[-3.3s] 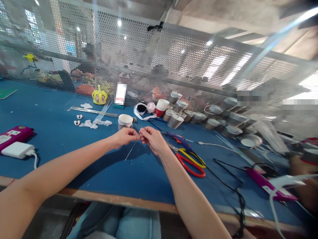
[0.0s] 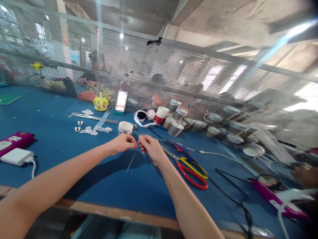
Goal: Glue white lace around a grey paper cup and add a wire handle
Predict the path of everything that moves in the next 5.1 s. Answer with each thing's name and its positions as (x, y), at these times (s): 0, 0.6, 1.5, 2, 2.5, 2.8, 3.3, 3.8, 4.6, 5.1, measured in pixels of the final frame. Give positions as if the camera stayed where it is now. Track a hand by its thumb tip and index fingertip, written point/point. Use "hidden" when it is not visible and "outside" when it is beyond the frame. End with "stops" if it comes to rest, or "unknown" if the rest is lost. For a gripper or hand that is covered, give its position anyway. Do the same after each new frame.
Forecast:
thin silver wire: (135, 152) (135, 153) (136, 149) (135, 143) (138, 145) (138, 157) (135, 151) (135, 151) (136, 153) (136, 154)
left hand: (138, 147)/(135, 148) (139, 148)/(136, 149) (140, 142)/(135, 143) (139, 137)/(133, 138) (140, 139)/(134, 141) (143, 149)/(137, 150) (139, 149)/(135, 149) (139, 147)/(136, 148) (141, 147)/(136, 147) (141, 149)/(137, 149)

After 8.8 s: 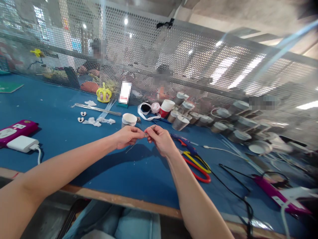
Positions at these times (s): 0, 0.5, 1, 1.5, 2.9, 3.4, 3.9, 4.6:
thin silver wire: (141, 138) (141, 139) (140, 132) (140, 132) (140, 139) (142, 138) (141, 138) (141, 140)
left hand: (148, 136)/(142, 137) (147, 137)/(142, 137) (144, 129)/(141, 131) (143, 127)/(140, 128) (148, 135)/(142, 135) (146, 136)/(144, 137) (141, 136)/(141, 137) (146, 138)/(142, 139)
right hand: (146, 128)/(145, 133) (145, 129)/(145, 133) (141, 131)/(140, 135) (138, 134)/(139, 135) (147, 127)/(146, 129) (147, 127)/(149, 131) (146, 128)/(148, 134) (145, 128)/(148, 135)

